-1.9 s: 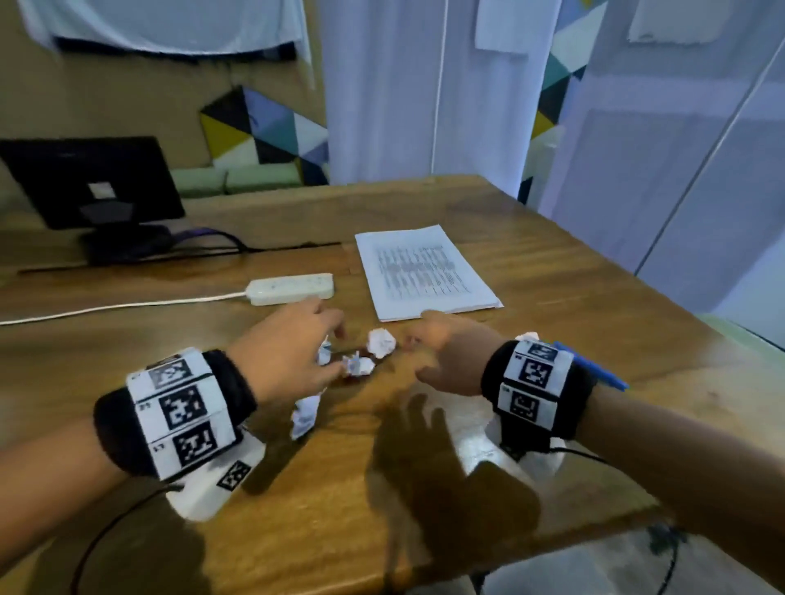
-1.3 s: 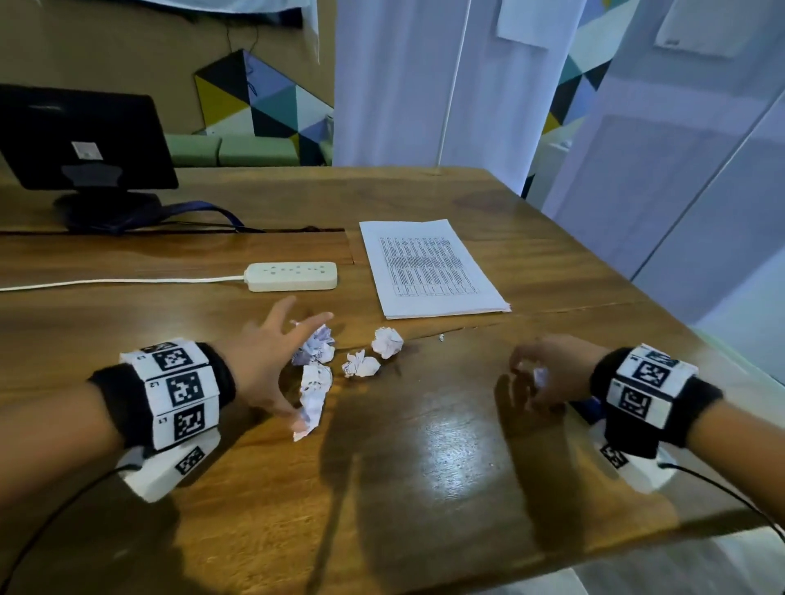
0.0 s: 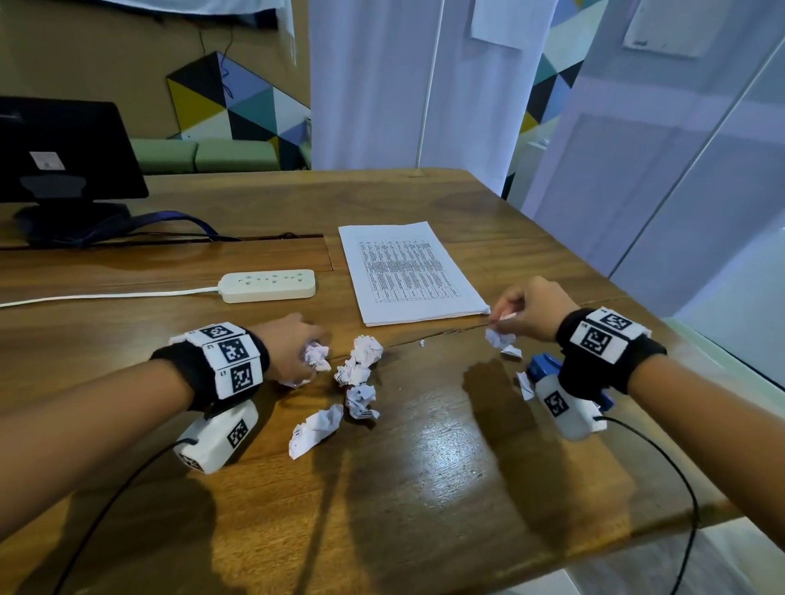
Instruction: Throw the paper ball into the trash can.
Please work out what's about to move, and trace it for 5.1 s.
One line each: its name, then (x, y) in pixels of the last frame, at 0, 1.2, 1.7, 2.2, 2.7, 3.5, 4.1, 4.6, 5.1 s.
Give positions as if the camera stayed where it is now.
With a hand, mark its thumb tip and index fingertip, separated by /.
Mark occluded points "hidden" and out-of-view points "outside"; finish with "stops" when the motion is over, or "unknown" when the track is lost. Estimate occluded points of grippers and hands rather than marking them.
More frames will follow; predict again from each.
elongated crumpled white paper: (315, 429) (349, 432) (474, 419) outside outside (582, 592) hidden hidden hidden
small crumpled white paper: (500, 336) (567, 423) outside outside hidden hidden hidden hidden hidden
crumpled white paper piece: (314, 358) (295, 377) stops
left hand: (319, 375)/(323, 342) (310, 424)/(358, 407) (438, 417)/(432, 404) outside outside (545, 594)/(537, 574) outside/(554, 583) outside (678, 519)/(670, 486)
right hand: (496, 324)/(491, 325) (546, 401)/(546, 396) (655, 553)/(656, 546) outside (563, 592)/(554, 591) outside outside outside (652, 488)/(634, 479)

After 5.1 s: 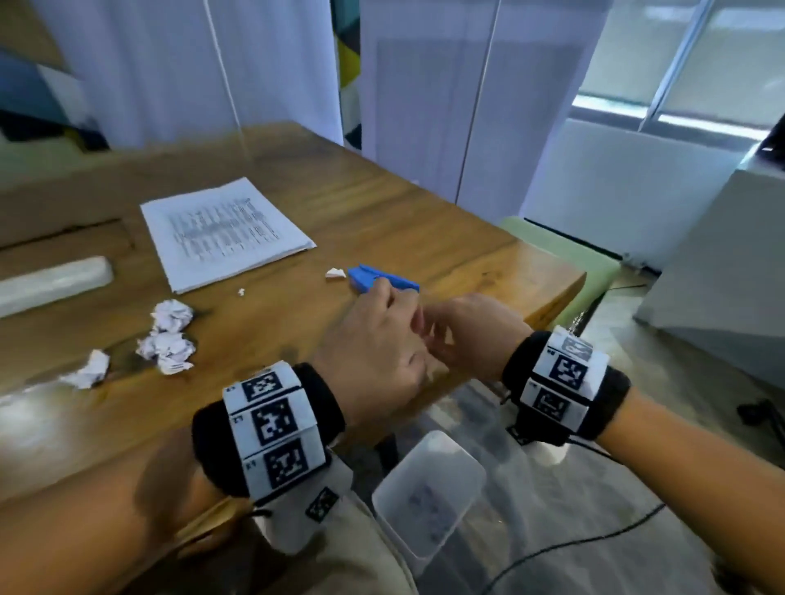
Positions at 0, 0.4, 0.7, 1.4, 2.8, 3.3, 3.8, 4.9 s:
bunch of crumpled white paper balls: (168, 336) (168, 336) (168, 336) (224, 341) hidden hidden hidden hidden
crumpled white paper piece: (88, 369) (95, 368) (100, 368) (127, 365) hidden hidden (201, 349) (230, 303)
small white paper scrap: (335, 274) (335, 274) (335, 274) (335, 274) (335, 274) (335, 274) (335, 274) (288, 296)
left hand: (429, 348)/(423, 326) (177, 322)/(169, 302) (103, 391)/(89, 335) (125, 360)/(127, 363) unknown
right hand: (427, 336)/(420, 336) (262, 342)/(258, 329) (188, 376)/(147, 292) (202, 353)/(200, 349) unknown

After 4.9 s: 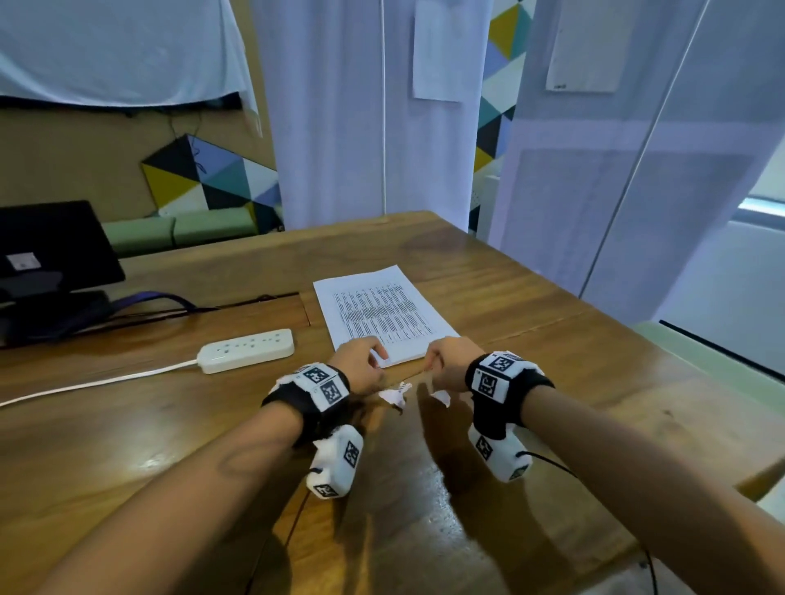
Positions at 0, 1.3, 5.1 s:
crumpled white paper piece: (394, 396) (406, 413) hidden
small white paper scrap: (442, 396) (427, 417) hidden
left hand: (383, 373)/(385, 359) (404, 423)/(405, 392) unknown
right hand: (436, 376)/(427, 367) (429, 425)/(418, 396) outside

